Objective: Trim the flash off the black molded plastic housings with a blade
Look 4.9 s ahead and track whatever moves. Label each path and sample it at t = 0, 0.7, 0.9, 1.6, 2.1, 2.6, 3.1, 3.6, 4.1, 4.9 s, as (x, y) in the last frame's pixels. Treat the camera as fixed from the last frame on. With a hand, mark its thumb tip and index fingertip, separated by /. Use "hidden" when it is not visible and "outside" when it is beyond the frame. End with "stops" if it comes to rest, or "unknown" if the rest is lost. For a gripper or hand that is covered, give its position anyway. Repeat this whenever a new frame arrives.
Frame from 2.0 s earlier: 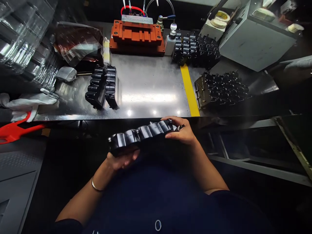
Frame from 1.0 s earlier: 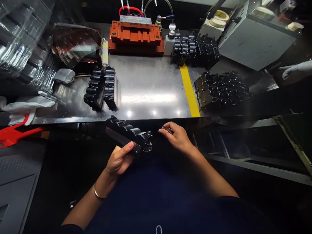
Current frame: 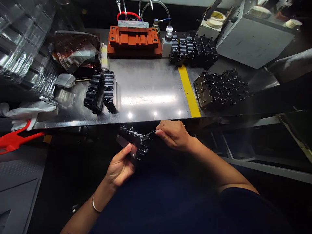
black molded plastic housing: (133, 142) (138, 145) (133, 138) (136, 138) (135, 141) (132, 141) (132, 142) (132, 142) (130, 140) (112, 138)
thin metal trimming blade: (163, 130) (173, 146) (160, 126) (153, 135) (156, 136) (156, 139) (157, 140) (157, 139) (155, 139) (149, 143)
left hand: (131, 147)/(133, 141) (131, 147)/(133, 141) (129, 145)/(126, 138) (134, 144)/(134, 137) (130, 145)/(131, 139) (132, 147)/(133, 142) (135, 146)/(133, 144) (139, 145)/(135, 145) (133, 144)/(132, 140) (131, 145)/(129, 147)
right hand: (154, 134)/(158, 138) (163, 152)/(172, 158) (158, 125)/(153, 136) (152, 136)/(149, 143) (157, 137)/(152, 140) (154, 141)/(150, 143) (155, 142)/(151, 145) (154, 141)/(149, 141) (155, 142)/(151, 143) (149, 145)/(147, 150)

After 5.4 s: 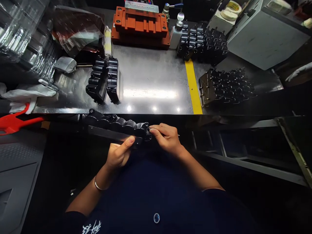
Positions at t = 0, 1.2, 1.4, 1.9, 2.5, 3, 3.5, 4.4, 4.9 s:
black molded plastic housing: (117, 129) (119, 129) (118, 128) (130, 128) (140, 132) (142, 130) (144, 142) (148, 155) (147, 149)
thin metal trimming blade: (157, 131) (167, 131) (167, 130) (178, 130) (178, 126) (176, 131) (163, 122) (161, 131) (156, 138)
left hand: (135, 137)/(135, 136) (140, 132)/(140, 135) (139, 131)/(140, 134) (143, 134)/(142, 133) (147, 135)/(144, 136) (139, 128)/(142, 130) (142, 132)/(140, 137) (149, 141)/(147, 146) (146, 137)/(143, 141)
right hand: (153, 128)/(150, 129) (152, 130)/(154, 135) (153, 129)/(155, 136) (159, 154)/(163, 140) (155, 153)/(169, 141) (155, 148)/(151, 135) (157, 130)/(152, 123) (155, 134)/(154, 134) (156, 139)/(160, 149)

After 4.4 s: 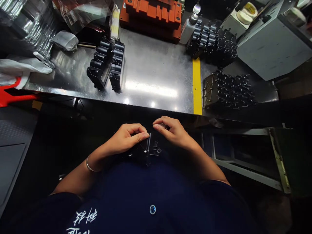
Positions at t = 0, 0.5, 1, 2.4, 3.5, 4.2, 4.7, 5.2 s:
black molded plastic housing: (147, 147) (147, 141) (148, 140) (148, 138) (145, 133) (141, 131) (141, 132) (147, 134)
thin metal trimming blade: (162, 125) (157, 131) (157, 131) (162, 138) (160, 131) (170, 126) (158, 129) (159, 135)
left hand: (150, 133)/(147, 138) (148, 128)/(143, 133) (149, 128)/(144, 133) (149, 128)/(141, 134) (146, 119)/(141, 126) (144, 111)/(141, 122) (143, 114)/(140, 123) (144, 120)/(141, 125)
right hand: (156, 127)/(154, 127) (156, 132)/(159, 142) (158, 132)/(160, 141) (164, 143)/(163, 151) (152, 137)/(162, 136) (159, 123)/(157, 126) (156, 129)/(156, 136) (159, 137)/(161, 145)

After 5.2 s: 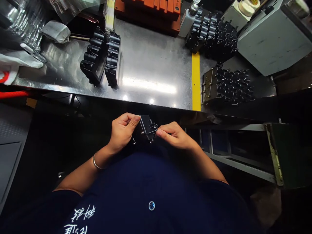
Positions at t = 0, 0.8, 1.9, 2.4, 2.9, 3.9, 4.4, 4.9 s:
black molded plastic housing: (144, 130) (144, 128) (145, 127) (153, 64) (122, 64) stops
black molded plastic housing: (209, 85) (209, 85) (209, 85) (209, 85) (214, 85) (145, 111) stops
thin metal trimming blade: (157, 131) (170, 127) (169, 127) (159, 100) (165, 99) (173, 98) (175, 96) (174, 105)
left hand: (142, 116)/(139, 122) (139, 114)/(137, 120) (142, 110)/(139, 117) (156, 90)/(158, 85) (130, 82)/(131, 73) (143, 110)/(139, 102) stops
right hand: (157, 133)/(159, 142) (151, 144)/(164, 137) (150, 141)/(164, 136) (167, 76)/(162, 86) (215, 95)/(219, 92) (161, 91)/(160, 93) (159, 89)/(161, 94) (159, 102)/(160, 107)

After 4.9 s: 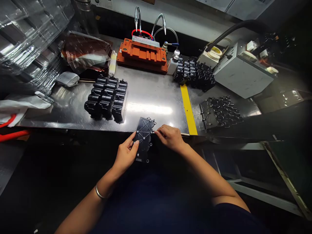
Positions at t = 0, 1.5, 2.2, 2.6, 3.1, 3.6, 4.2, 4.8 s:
black molded plastic housing: (144, 140) (144, 139) (145, 139) (145, 139) (144, 139) (147, 148) (127, 153) (120, 170)
thin metal trimming blade: (171, 133) (172, 140) (172, 145) (174, 143) (171, 144) (166, 142) (154, 154) (132, 178)
left hand: (140, 141)/(137, 132) (141, 142)/(137, 132) (142, 142)/(138, 132) (141, 142)/(138, 131) (141, 142)/(138, 131) (132, 158)/(140, 147) (125, 167)/(124, 161) (128, 169)/(121, 161)
right hand: (156, 131)/(158, 135) (157, 133)/(159, 137) (157, 135)/(158, 141) (160, 134)/(161, 138) (157, 134)/(158, 139) (158, 149)/(159, 143) (148, 154)/(147, 150) (132, 179)/(132, 179)

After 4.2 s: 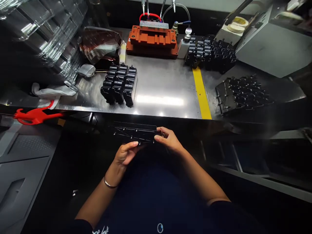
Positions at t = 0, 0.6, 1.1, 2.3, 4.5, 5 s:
black molded plastic housing: (137, 134) (133, 147) (128, 150) (116, 147) (140, 149) (132, 166)
thin metal trimming blade: (162, 134) (143, 152) (157, 140) (145, 138) (154, 139) (170, 141)
left hand: (136, 143)/(135, 139) (139, 145)/(132, 138) (136, 147)/(130, 140) (130, 142)/(117, 134) (141, 145)/(140, 142) (136, 156)/(140, 162)
right hand: (157, 133)/(156, 132) (143, 153)/(143, 154) (154, 140)/(155, 138) (143, 139)/(143, 142) (152, 138)/(151, 140) (161, 149)/(161, 149)

